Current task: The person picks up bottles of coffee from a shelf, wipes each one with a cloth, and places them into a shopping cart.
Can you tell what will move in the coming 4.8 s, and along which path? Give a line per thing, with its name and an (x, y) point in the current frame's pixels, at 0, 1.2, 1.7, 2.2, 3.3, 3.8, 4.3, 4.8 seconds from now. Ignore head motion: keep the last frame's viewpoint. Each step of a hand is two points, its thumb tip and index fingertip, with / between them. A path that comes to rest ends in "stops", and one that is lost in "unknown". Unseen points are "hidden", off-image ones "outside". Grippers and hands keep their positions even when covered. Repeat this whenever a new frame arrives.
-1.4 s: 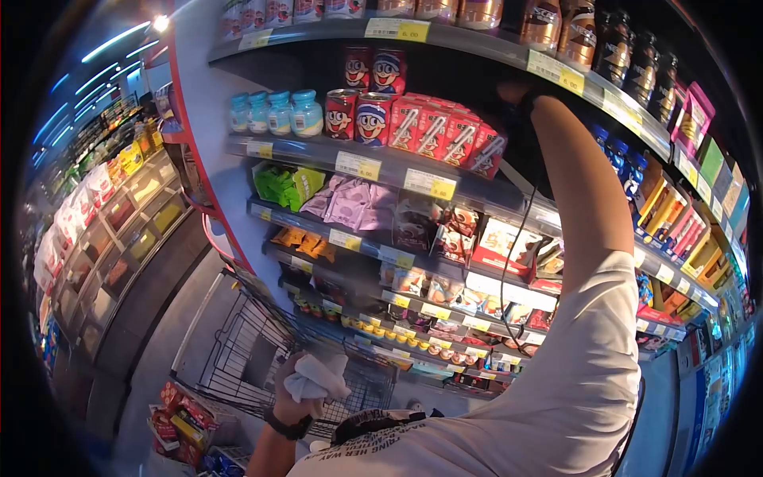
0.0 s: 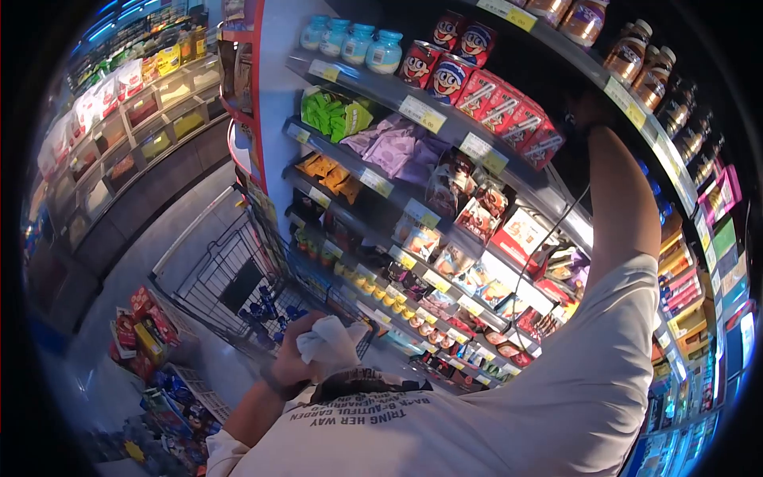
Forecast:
white cloth: (329, 343) (333, 375) (346, 357) (308, 342) (258, 398) (261, 391) (315, 359) (356, 345)
pair of blue coffee bottles: hidden (574, 166) (584, 236) (392, 311) (303, 349) (296, 336) hidden hidden
left hand: (336, 367)/(333, 329) (330, 386)/(338, 366) (342, 369)/(353, 344) (305, 356)/(313, 327) (262, 403)/(255, 393) (268, 396)/(260, 384) (313, 367)/(311, 352) (348, 357)/(353, 333)
right hand: (564, 90)/(584, 92) (580, 147)/(606, 144) (580, 256)/(619, 249) (382, 321)/(398, 302) (305, 354)/(304, 343) (304, 347)/(298, 329) (382, 335)/(381, 325) (428, 343)/(430, 339)

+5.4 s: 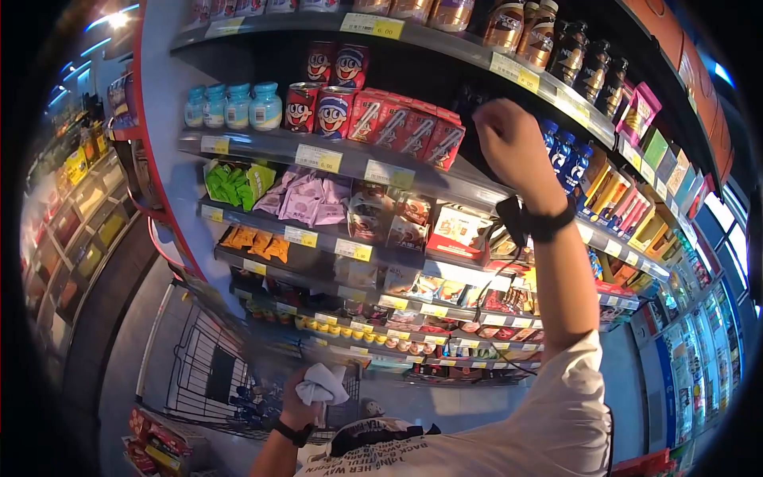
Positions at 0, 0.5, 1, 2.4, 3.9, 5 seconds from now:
white cloth: (322, 385) (314, 396) (297, 384) (317, 388) (305, 441) (338, 429)
pair of blue coffee bottles: hidden hidden hidden hidden (475, 133) (497, 145)
left hand: (326, 393)/(322, 375) (316, 405)/(312, 386) (304, 390)/(294, 377) (325, 394)/(317, 383) (319, 455)/(306, 436) (338, 439)/(338, 422)
right hand: (487, 123)/(483, 118) (454, 84)/(455, 83) (449, 83)/(455, 79) (457, 73)/(469, 59) (467, 87)/(493, 84) (496, 108)/(529, 107)

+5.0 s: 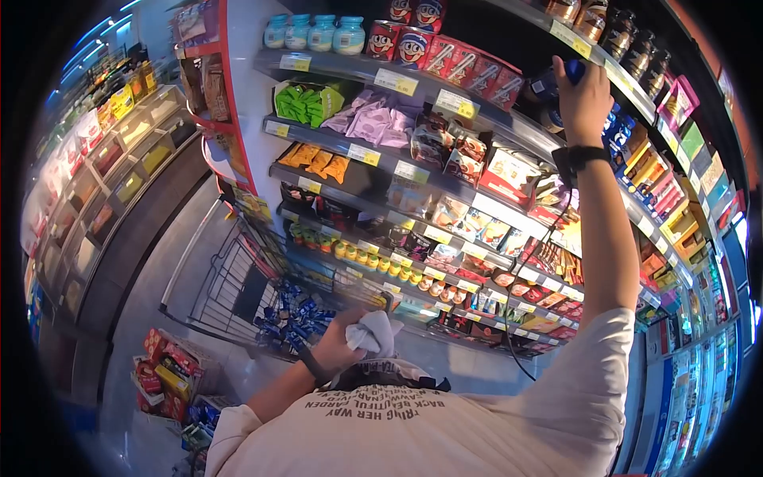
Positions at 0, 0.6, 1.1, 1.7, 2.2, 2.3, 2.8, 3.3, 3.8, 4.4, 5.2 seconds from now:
white cloth: (372, 334) (369, 323) (287, 329) (281, 364) (283, 351) (286, 342) (369, 250) (353, 250) (340, 259) (346, 267) (355, 273)
pair of blue coffee bottles: (553, 91) (470, 200) (325, 275) (315, 346) (310, 325) hidden hidden hidden hidden hidden hidden
left hand: (370, 345)/(373, 326) (366, 337)/(369, 309) (294, 330)/(282, 325) (285, 370)/(273, 360) (288, 354)/(277, 346) (290, 342)/(280, 336) (375, 255)/(368, 239) (359, 247)/(352, 238) (351, 259)/(339, 251) (356, 269)/(345, 259) (362, 274)/(353, 266)
right hand: (554, 60)/(580, 65) (478, 166)/(496, 160) (325, 283)/(328, 263) (315, 349)/(311, 340) (313, 335)/(306, 321) (329, 322)/(323, 308) (495, 211)/(500, 206) (503, 80)/(517, 51) (485, 75)/(486, 42) (496, 80)/(476, 46) (491, 77)/(482, 43)

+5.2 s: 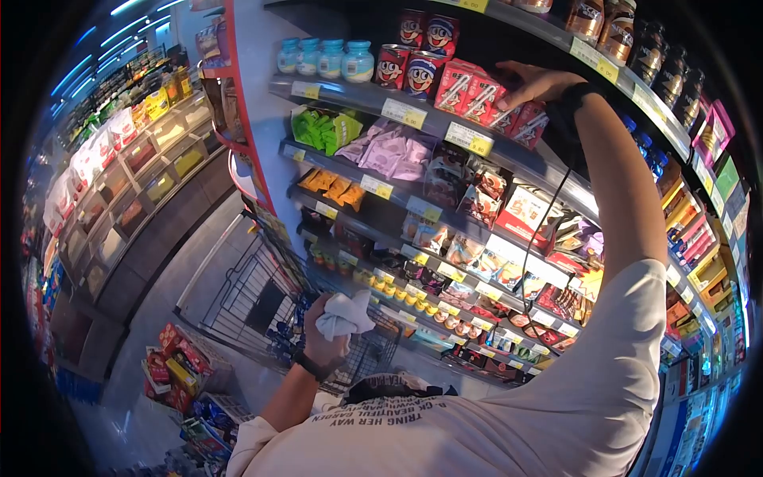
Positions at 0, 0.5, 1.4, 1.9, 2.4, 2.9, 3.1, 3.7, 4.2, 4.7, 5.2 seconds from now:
white cloth: (346, 315) (352, 320) (363, 318) (355, 318) (350, 320) (351, 320) (353, 319) (356, 327) (359, 329) (366, 309) (401, 312)
left hand: (353, 316)/(345, 308) (362, 326)/(352, 310) (367, 327)/(363, 309) (362, 324)/(355, 309) (358, 326)/(348, 313) (359, 327)/(349, 314) (359, 326)/(352, 314) (360, 335)/(356, 313) (367, 336)/(361, 322) (370, 313)/(370, 298) (400, 312)/(400, 302)
right hand: (504, 109)/(499, 67) (533, 131)/(548, 108) (550, 94)/(559, 89) (530, 93)/(519, 75) (523, 94)/(499, 75) (523, 93)/(499, 76) (516, 82)/(503, 73) (506, 107)/(498, 79) (508, 100)/(515, 66) (490, 290)/(495, 269) (484, 325)/(484, 320)

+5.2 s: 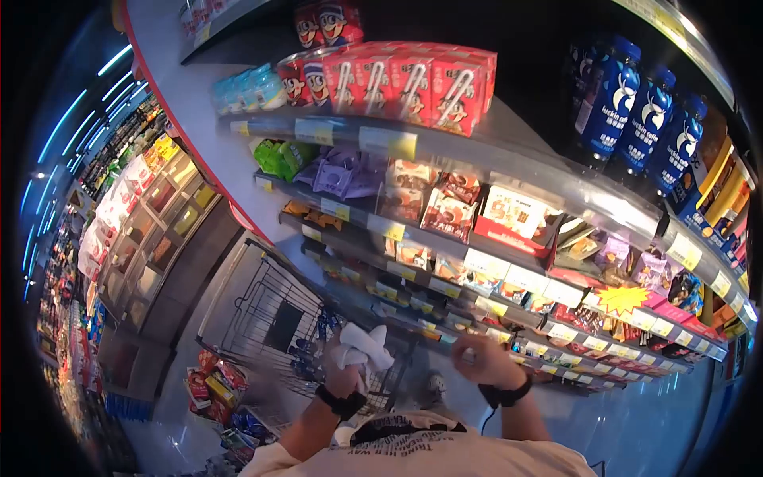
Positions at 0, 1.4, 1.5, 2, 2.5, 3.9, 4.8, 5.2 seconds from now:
white cloth: (362, 348) (285, 446) (294, 454) outside (266, 395) (290, 344) (337, 400) (330, 382)
blue coffee bottle: hidden hidden hidden (349, 361) (291, 338) (303, 333) (332, 368) (341, 345)
left hand: (362, 348)/(362, 337) (270, 452)/(274, 442) (281, 460)/(286, 451) outside (252, 397)/(261, 389) (308, 357)/(310, 338) (321, 372)/(345, 359) (331, 372)/(344, 364)
right hand: (458, 364)/(457, 358) (346, 365)/(344, 357) (344, 363)/(347, 356) (348, 373)/(354, 356) (286, 339)/(293, 328) (296, 348)/(320, 317) (323, 395)/(316, 349) (327, 376)/(335, 338)

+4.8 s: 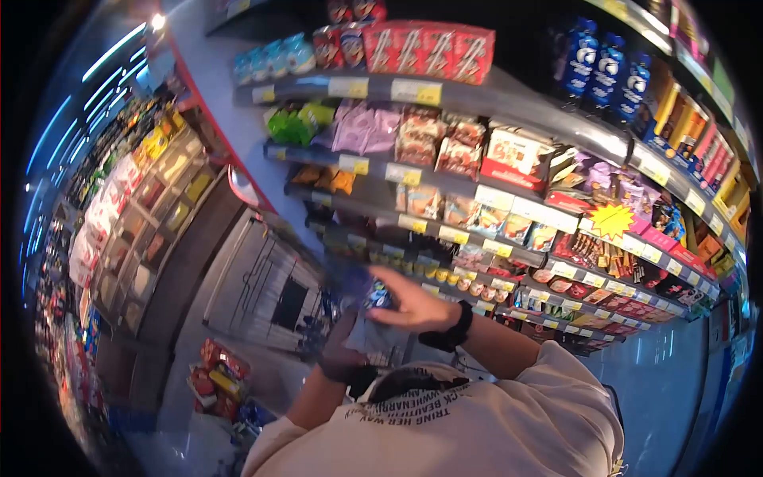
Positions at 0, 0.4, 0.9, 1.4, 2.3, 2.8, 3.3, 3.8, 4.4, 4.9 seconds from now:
white cloth: (373, 337) (370, 311) (366, 317) (344, 302) (356, 318) (335, 310) (361, 305) (377, 316) (426, 308) (318, 280)
blue coffee bottle: (372, 295) (384, 262) (368, 270) (342, 273) (352, 271) (362, 290) (383, 284) (405, 278) (452, 271) (468, 251)
left hand: (357, 307)/(377, 295) (372, 298)/(382, 290) (360, 281)/(381, 271) (333, 284)/(351, 270) (346, 286)/(371, 274) (330, 296)/(340, 283) (366, 318)/(361, 290) (372, 301)/(389, 294) (428, 279)/(447, 279) (297, 259)/(315, 228)
right hand: (372, 315)/(362, 268) (377, 288)/(380, 254) (367, 276)/(369, 246) (339, 289)/(349, 256) (356, 263)/(360, 228) (373, 305)/(353, 271) (387, 329)/(371, 304) (387, 303)/(414, 251) (441, 294)/(461, 242) (460, 254)/(479, 225)

